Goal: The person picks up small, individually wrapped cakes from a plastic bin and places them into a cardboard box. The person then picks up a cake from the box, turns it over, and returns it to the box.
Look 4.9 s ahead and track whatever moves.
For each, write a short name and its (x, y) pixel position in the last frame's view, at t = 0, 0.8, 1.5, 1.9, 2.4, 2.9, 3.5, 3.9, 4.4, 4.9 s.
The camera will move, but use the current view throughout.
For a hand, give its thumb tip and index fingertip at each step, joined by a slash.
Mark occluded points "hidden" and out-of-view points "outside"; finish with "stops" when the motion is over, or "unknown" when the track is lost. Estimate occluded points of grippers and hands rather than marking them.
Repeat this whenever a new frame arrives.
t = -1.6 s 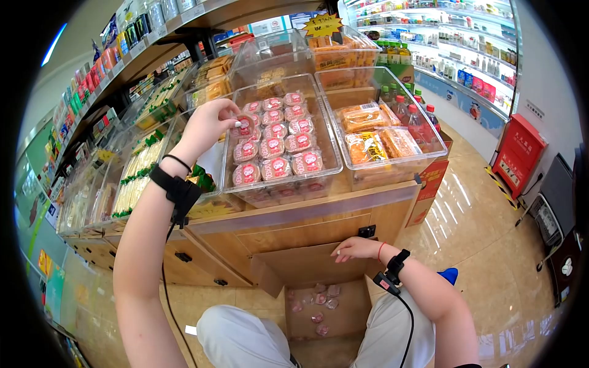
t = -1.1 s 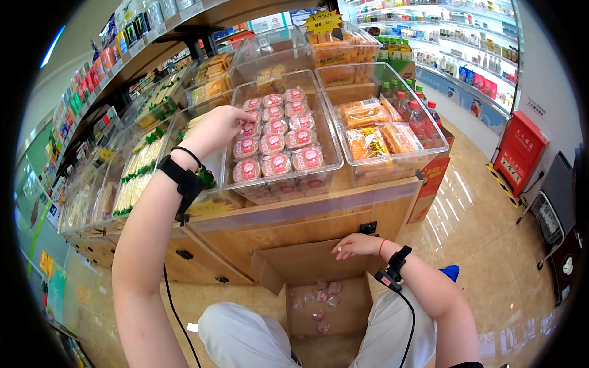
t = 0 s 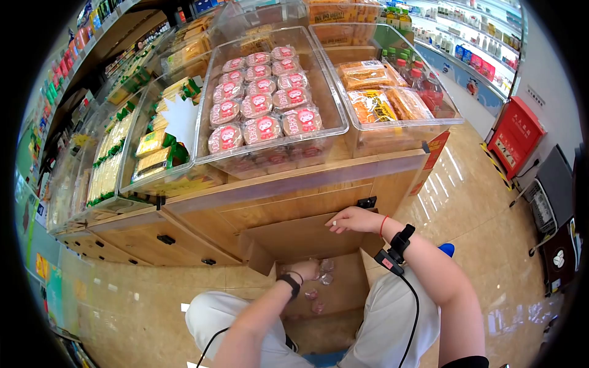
round wrapped cake with pink label: (311, 294) (312, 296) (324, 245) (286, 219) (297, 218) (301, 217) (298, 222) (301, 230) (261, 75) (253, 81)
left hand: (319, 274)/(317, 268) (319, 296)/(318, 299) (326, 248)/(337, 241) (277, 227)/(299, 204) (286, 224)/(305, 206) (286, 219)/(304, 208) (297, 225)/(302, 214) (290, 232)/(298, 218) (246, 75)/(252, 58) (246, 76)/(251, 66)

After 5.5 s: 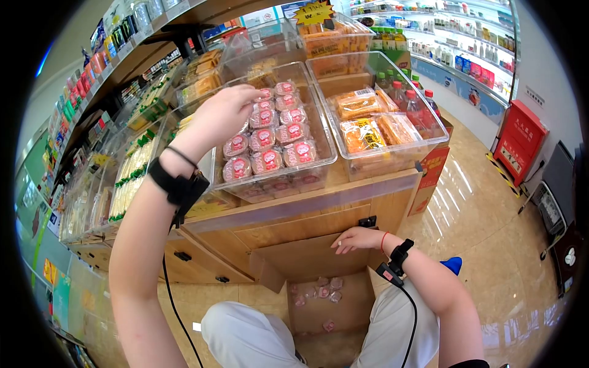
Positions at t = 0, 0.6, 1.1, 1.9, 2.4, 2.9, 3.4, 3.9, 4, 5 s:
round wrapped cake with pink label: (329, 326) (329, 326) (329, 323) (342, 303) (292, 232) (293, 233) (290, 228) (290, 224) (291, 223) (306, 245)
left hand: (251, 108)/(263, 97) (337, 296)/(333, 297) (332, 324)/(328, 318) (349, 304)/(350, 305) (285, 227)/(304, 226) (284, 228)/(303, 222) (277, 222)/(300, 221) (278, 223)/(297, 217) (279, 225)/(297, 216) (296, 249)/(302, 237)

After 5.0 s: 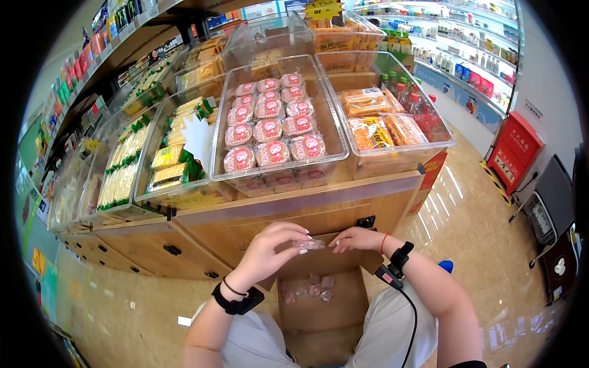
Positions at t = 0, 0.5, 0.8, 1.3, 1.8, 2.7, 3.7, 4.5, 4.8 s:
round wrapped cake with pink label: (309, 244) (299, 154) (290, 91) (295, 102) stops
round wrapped cake with pink label: (289, 297) (289, 297) (289, 297) (289, 297) (289, 297) (289, 297) (288, 297) (323, 284) (308, 249)
left hand: (298, 247)/(305, 235) (287, 157)/(283, 128) (283, 87)/(282, 73) (285, 98)/(280, 94) (288, 104)/(289, 97) (326, 280)/(318, 278) (293, 303)/(291, 297) (336, 279)/(333, 281) (297, 243)/(314, 244)

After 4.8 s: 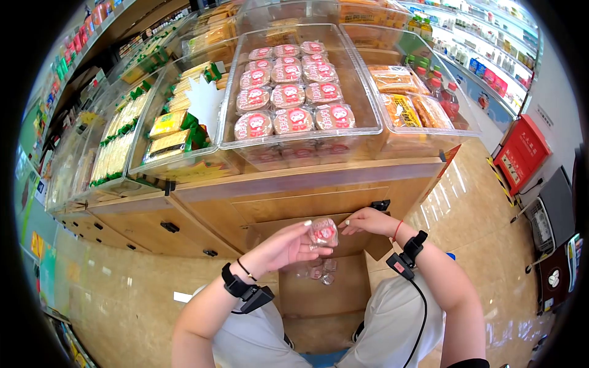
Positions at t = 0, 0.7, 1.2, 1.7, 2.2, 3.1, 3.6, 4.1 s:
round wrapped cake with pink label: (323, 233) (317, 221) (306, 228) (314, 225) (312, 223) (309, 224) (313, 226) (289, 203)
left hand: (311, 225)/(328, 227) (294, 208)/(320, 217) (295, 211)/(313, 222) (300, 218)/(322, 217) (302, 226)/(321, 213) (297, 212)/(321, 212) (316, 227)/(321, 220) (286, 209)/(289, 184)

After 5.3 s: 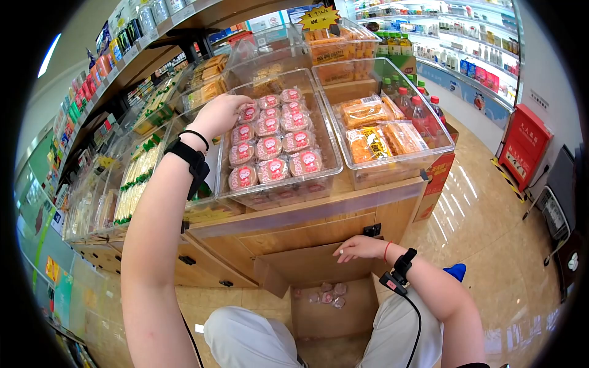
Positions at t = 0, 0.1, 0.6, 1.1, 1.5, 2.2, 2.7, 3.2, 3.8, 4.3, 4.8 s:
round wrapped cake with pink label: (338, 302) (338, 302) (338, 302) (338, 302) (338, 302) (338, 302) (336, 308) (340, 315) (324, 275) (303, 245) (308, 249)
left hand: (240, 111)/(251, 104) (239, 113)/(253, 105) (234, 107)/(244, 99) (330, 301)/(335, 294) (328, 298)/(333, 291) (333, 301)/(340, 289) (338, 314)/(341, 308) (338, 317)/(339, 310) (332, 281)/(334, 275) (292, 249)/(313, 234) (298, 253)/(318, 237)

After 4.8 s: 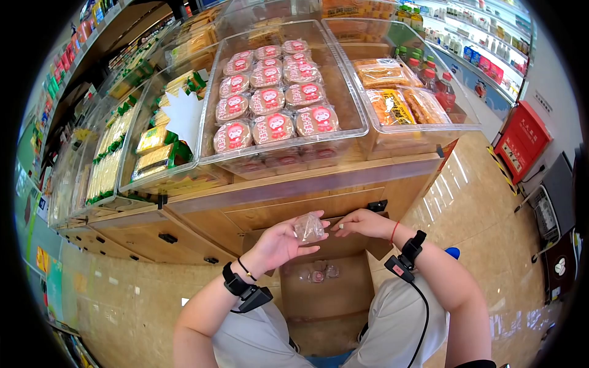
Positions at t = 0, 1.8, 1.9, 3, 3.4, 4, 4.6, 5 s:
round wrapped cake with pink label: (308, 228) (309, 222) (308, 220) (313, 219) (311, 216) (317, 221) (311, 225) (299, 236)
left hand: (297, 233)/(320, 213) (295, 220)/(320, 211) (293, 218)/(319, 212) (301, 230)/(319, 208) (299, 218)/(322, 218) (301, 218)/(323, 215) (306, 223)/(315, 216) (299, 243)/(305, 231)

